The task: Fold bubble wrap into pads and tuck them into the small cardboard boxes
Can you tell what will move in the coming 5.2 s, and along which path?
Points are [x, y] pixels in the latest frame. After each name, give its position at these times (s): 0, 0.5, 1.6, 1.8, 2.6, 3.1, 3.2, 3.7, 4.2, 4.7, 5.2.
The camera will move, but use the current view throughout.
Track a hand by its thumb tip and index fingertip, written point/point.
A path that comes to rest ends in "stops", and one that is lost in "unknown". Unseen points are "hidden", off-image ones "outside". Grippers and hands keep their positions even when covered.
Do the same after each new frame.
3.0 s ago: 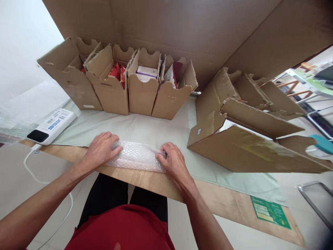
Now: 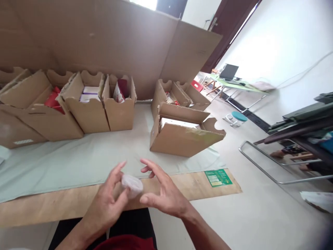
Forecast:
bubble wrap sheet: [132, 185] [227, 138] hidden hidden [196, 167] [176, 151] [173, 149] hidden hidden hidden hidden
cardboard box with a white carton: [182, 135] [182, 135] [182, 135] [185, 134] [168, 162] [169, 139] [167, 137] [154, 119] [146, 106] stops
left hand: [128, 185]/[124, 160] [176, 149]/[186, 124] [163, 136]/[163, 119] [163, 144]/[155, 125] [138, 171]/[136, 154] [141, 135]/[140, 115] [144, 136]/[143, 120] [142, 146]/[143, 138] [138, 148]/[140, 138] outside/[14, 137] outside
right hand: [135, 198]/[136, 164] [235, 137]/[232, 137] [235, 129]/[231, 128] [213, 145]/[211, 138] [190, 178]/[189, 173] [166, 185]/[178, 168] [162, 183]/[172, 164] [149, 159]/[148, 142] [142, 135]/[140, 128] [118, 148]/[120, 148] [120, 149]/[121, 148]

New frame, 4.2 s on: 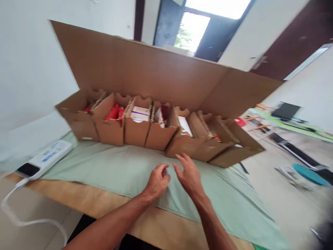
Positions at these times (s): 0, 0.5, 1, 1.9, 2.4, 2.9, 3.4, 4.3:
bubble wrap sheet: hidden hidden hidden [145, 194] [143, 190] [150, 182] [149, 183] [146, 185]
left hand: [169, 175]/[172, 165] [81, 138]/[88, 135] [38, 136]/[38, 136] [136, 209]/[146, 198] [121, 201]/[133, 181] [133, 174]/[134, 171] [130, 172]/[132, 161] [140, 201]/[145, 190]
right hand: [175, 164]/[174, 155] [150, 167]/[149, 167] [150, 169]/[150, 168] [167, 198]/[172, 177] [166, 208]/[160, 207] [169, 193]/[169, 199] [166, 182]/[168, 180] [164, 210]/[165, 187]

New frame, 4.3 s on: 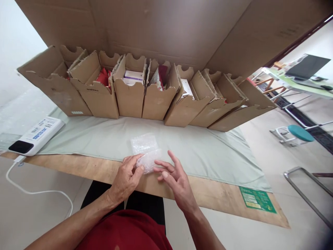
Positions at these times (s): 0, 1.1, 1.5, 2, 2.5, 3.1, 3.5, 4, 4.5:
bubble wrap sheet: [146, 151] [152, 166] [201, 112] [172, 69] [167, 92] [166, 83] [166, 88] [167, 84] [166, 84]
left hand: [141, 165]/[145, 157] [148, 166]/[147, 141] [155, 94]/[162, 79] [151, 103]/[157, 105] [150, 104]/[154, 94] [157, 100]/[165, 89] [157, 99]/[161, 101] [154, 98]/[159, 93] [149, 98]/[150, 93]
right hand: [164, 171]/[165, 152] [159, 171]/[157, 143] [204, 115]/[207, 111] [179, 65]/[174, 71] [172, 88]/[166, 91] [168, 85]/[166, 83] [169, 82]/[166, 84] [178, 76]/[172, 76] [181, 82]/[183, 77]

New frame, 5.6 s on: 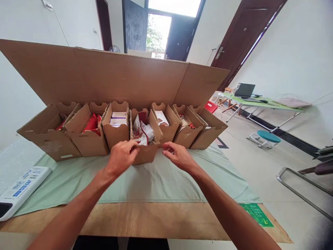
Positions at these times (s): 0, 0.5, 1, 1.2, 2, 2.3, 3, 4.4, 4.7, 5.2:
bubble wrap sheet: [148, 131] [164, 162] [170, 170] [139, 167] [161, 171] [146, 167] [157, 159] [147, 124] [145, 119] [145, 119]
cardboard box with a red and white pouch: [144, 138] [162, 175] [174, 188] [139, 179] [170, 192] [145, 185] [158, 178] [144, 132] [141, 126] [141, 126]
left hand: [136, 148]/[137, 148] [158, 226]/[167, 216] [134, 179]/[136, 165] [103, 196]/[105, 176] [134, 194]/[132, 174] [112, 177]/[114, 163] [151, 222]/[133, 188] [134, 149]/[132, 142] [138, 156]/[137, 153] [134, 154]/[134, 154]
right hand: [164, 152]/[161, 149] [224, 204]/[214, 193] [175, 221]/[188, 205] [158, 207]/[166, 194] [180, 218]/[191, 204] [169, 226]/[176, 205] [165, 212]/[166, 198] [147, 158]/[154, 143] [150, 164]/[148, 156] [144, 154]/[141, 148]

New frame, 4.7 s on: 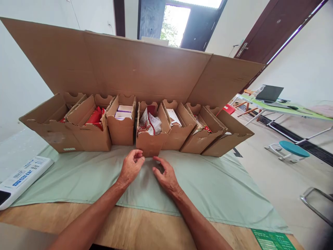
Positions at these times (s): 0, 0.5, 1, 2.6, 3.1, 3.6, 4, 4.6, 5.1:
cardboard box with purple and white cartons: [122, 121] [122, 121] [116, 125] [212, 165] stops
bubble wrap sheet: hidden hidden hidden hidden hidden outside [123, 213] [154, 199] [154, 199]
left hand: [143, 157]/[142, 153] [138, 155]/[139, 154] [103, 156]/[102, 150] outside/[2, 156] outside [35, 215]/[29, 219] [140, 190]/[135, 192] [168, 185]/[164, 187] [142, 186]/[144, 178]
right hand: [155, 167]/[153, 158] [150, 157]/[147, 149] [123, 130]/[122, 132] unknown

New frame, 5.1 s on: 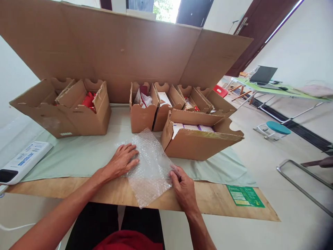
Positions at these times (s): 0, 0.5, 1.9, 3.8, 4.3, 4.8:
bubble wrap sheet: [148, 169] [132, 174] [137, 176] [200, 123] [201, 127] [205, 128]
left hand: [138, 159]/[140, 154] [120, 185]/[115, 189] [107, 167]/[107, 162] [176, 114]/[176, 116] [181, 121]/[176, 120] [186, 116]/[186, 119]
right hand: [173, 170]/[169, 164] [157, 160]/[152, 155] [168, 172]/[169, 167] [228, 129]/[228, 130] [230, 125]/[232, 124] [242, 118]/[238, 131]

